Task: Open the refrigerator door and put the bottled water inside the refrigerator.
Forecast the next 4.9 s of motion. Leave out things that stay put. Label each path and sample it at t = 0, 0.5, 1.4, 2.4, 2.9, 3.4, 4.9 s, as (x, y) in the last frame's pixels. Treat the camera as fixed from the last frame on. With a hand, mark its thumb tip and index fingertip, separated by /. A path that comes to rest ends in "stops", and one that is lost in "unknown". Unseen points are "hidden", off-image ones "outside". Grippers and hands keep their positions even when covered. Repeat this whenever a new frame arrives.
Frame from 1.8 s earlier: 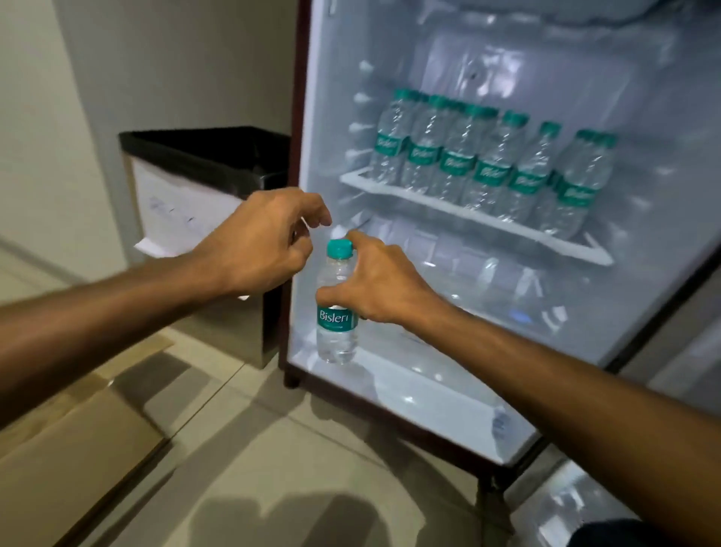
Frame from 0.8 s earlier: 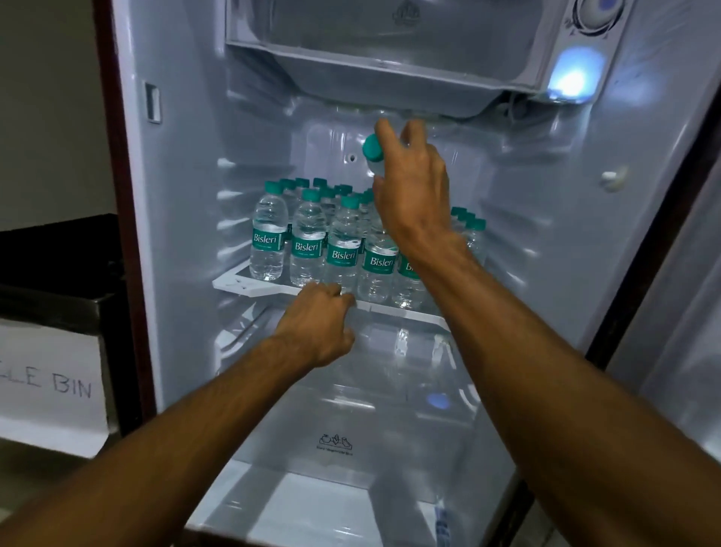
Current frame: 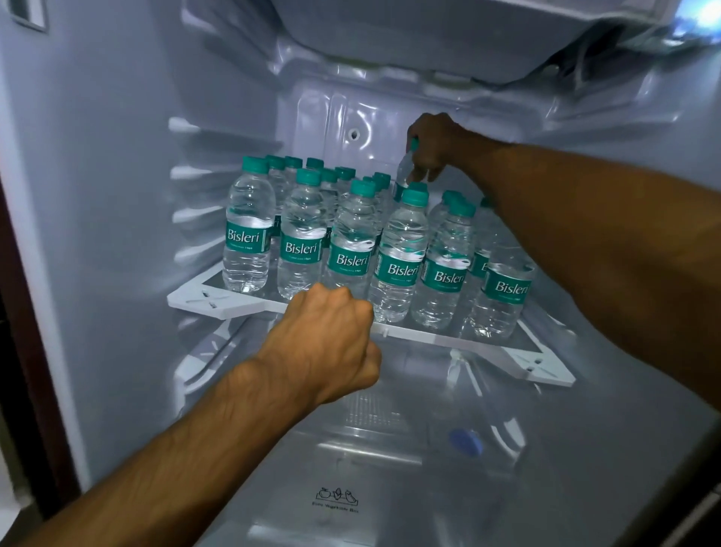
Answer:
small water bottle with teal cap: (408, 175) (407, 192) hidden hidden hidden hidden hidden
left hand: (371, 333)/(343, 340) (370, 326)/(343, 332) (371, 337)/(355, 323) outside/(3, 508) unknown
right hand: (410, 186)/(416, 163) (424, 185)/(413, 191) (422, 168)/(423, 168) outside/(41, 505) unknown

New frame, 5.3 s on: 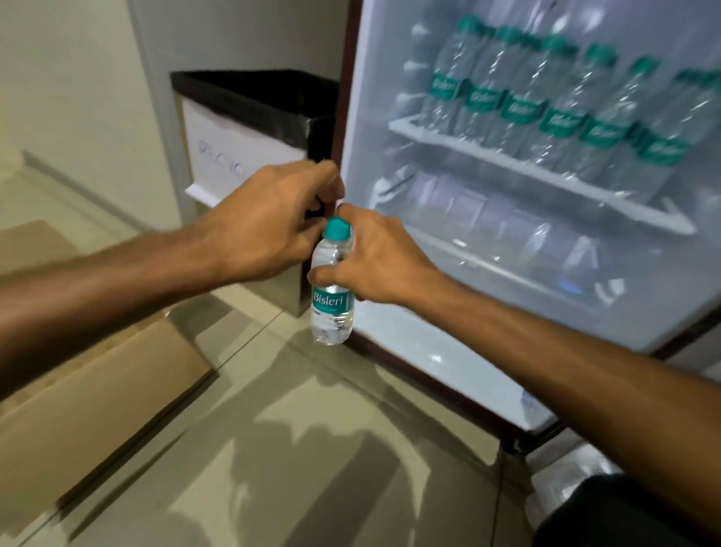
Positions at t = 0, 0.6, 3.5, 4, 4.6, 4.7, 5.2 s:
small water bottle with teal cap: (333, 286) (627, 32) hidden hidden hidden hidden hidden
left hand: (332, 219)/(343, 196) (490, 177)/(504, 139) (526, 180)/(511, 182) (517, 185)/(537, 129) (349, 211)/(365, 145) (301, 235)/(318, 168) (53, 403)/(76, 343)
right hand: (317, 269)/(333, 233) (583, 19)/outside (626, 41)/(655, 29) (585, 10)/outside (374, 147)/(387, 126) (328, 188)/(336, 159) (115, 377)/(98, 316)

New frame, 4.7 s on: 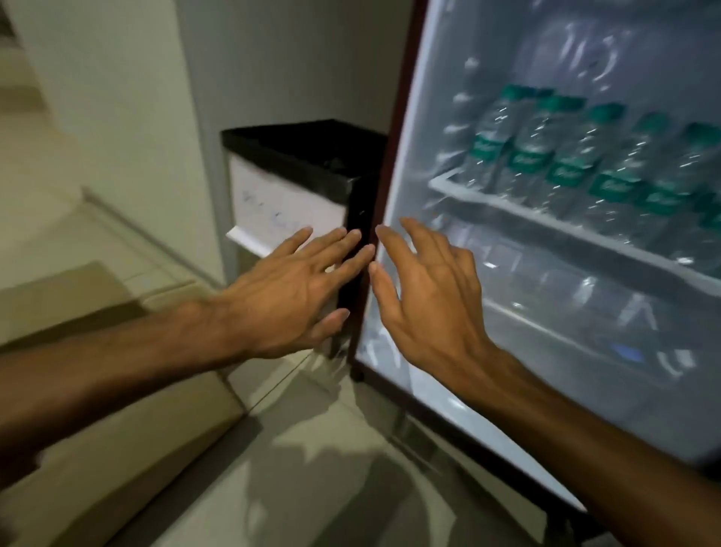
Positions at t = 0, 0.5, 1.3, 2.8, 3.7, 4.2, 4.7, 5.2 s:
small water bottle with teal cap: hidden outside outside (257, 474) outside outside outside outside
left hand: (348, 311)/(366, 242) (99, 483)/(123, 413) outside (301, 366)/(318, 334) (589, 233)/(577, 208) (602, 250)/(592, 217) (610, 235)/(581, 241) (594, 251)/(569, 254)
right hand: (377, 266)/(384, 233) (161, 460)/(148, 392) outside/(89, 516) (265, 407)/(291, 376) (707, 82)/outside outside outside (708, 150)/outside

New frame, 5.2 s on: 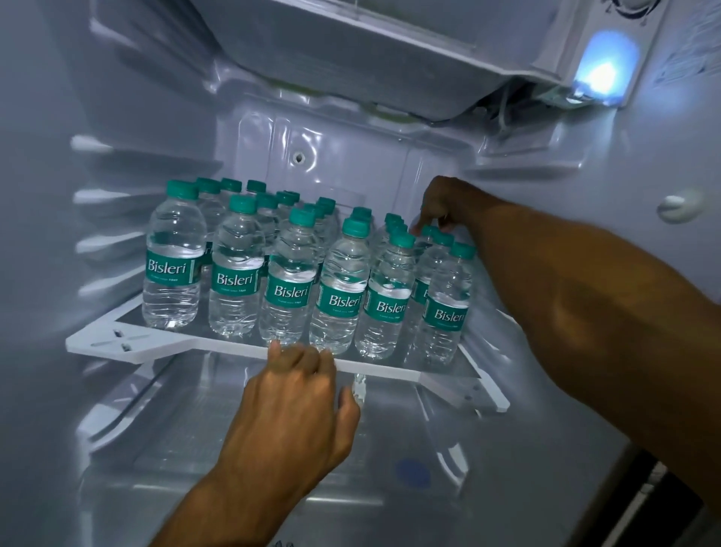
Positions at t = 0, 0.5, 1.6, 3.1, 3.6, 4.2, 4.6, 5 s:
left hand: (344, 398)/(320, 398) (339, 399)/(311, 379) (304, 378)/(281, 309) unknown
right hand: (408, 237)/(429, 226) (430, 232)/(431, 235) (360, 207)/(377, 196) unknown

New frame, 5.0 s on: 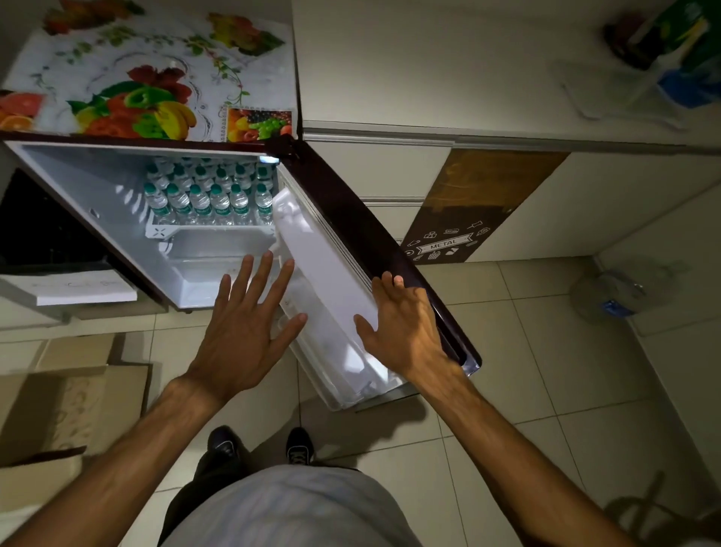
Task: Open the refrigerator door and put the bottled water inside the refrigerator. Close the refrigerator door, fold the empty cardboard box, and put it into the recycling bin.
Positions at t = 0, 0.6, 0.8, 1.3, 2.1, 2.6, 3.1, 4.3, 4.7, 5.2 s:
maroon refrigerator door: (355, 282) (279, 299) (240, 304) (180, 281) (130, 254) (143, 219) (158, 200) (342, 239) stops
left hand: (301, 318)/(285, 263) (202, 339)/(172, 286) (149, 348)/(115, 294) outside outside (20, 257)/outside (27, 212)/outside outside outside (62, 478)/(57, 438)
right hand: (358, 314)/(378, 277) (306, 362)/(277, 328) (256, 370)/(233, 330) (145, 347)/(126, 311) (62, 291)/(55, 243) (51, 289)/(27, 232) (71, 284)/(59, 233) (3, 349)/outside (16, 424)/outside (70, 441)/(50, 415)

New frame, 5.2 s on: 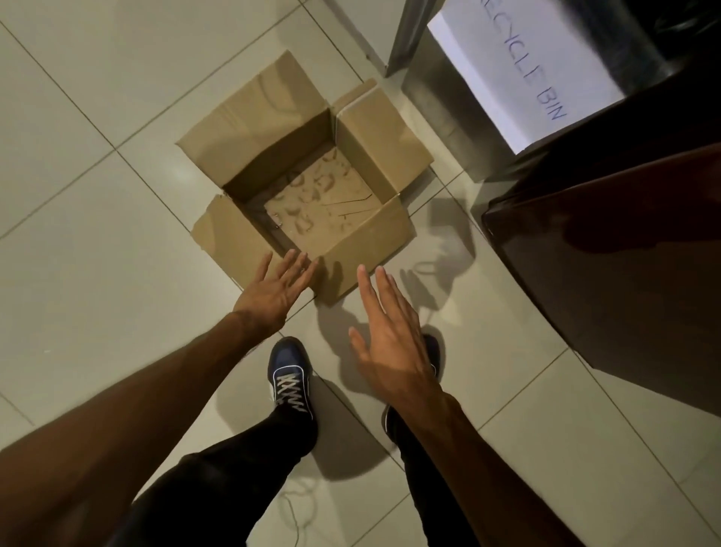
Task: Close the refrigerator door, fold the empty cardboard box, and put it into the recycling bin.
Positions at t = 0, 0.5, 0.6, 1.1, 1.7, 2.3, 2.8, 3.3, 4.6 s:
empty cardboard box: (306, 192) (311, 193) (311, 190) (295, 172) (307, 170) outside hidden hidden hidden
left hand: (277, 303)/(314, 257) (296, 284)/(323, 249) (295, 278)/(319, 246) (269, 208)/(267, 214) (190, 197)/(198, 205) outside unknown
right hand: (351, 326)/(366, 262) (352, 310)/(363, 263) (349, 304)/(363, 262) (367, 297)/(381, 242) (423, 212)/(516, 128) outside unknown

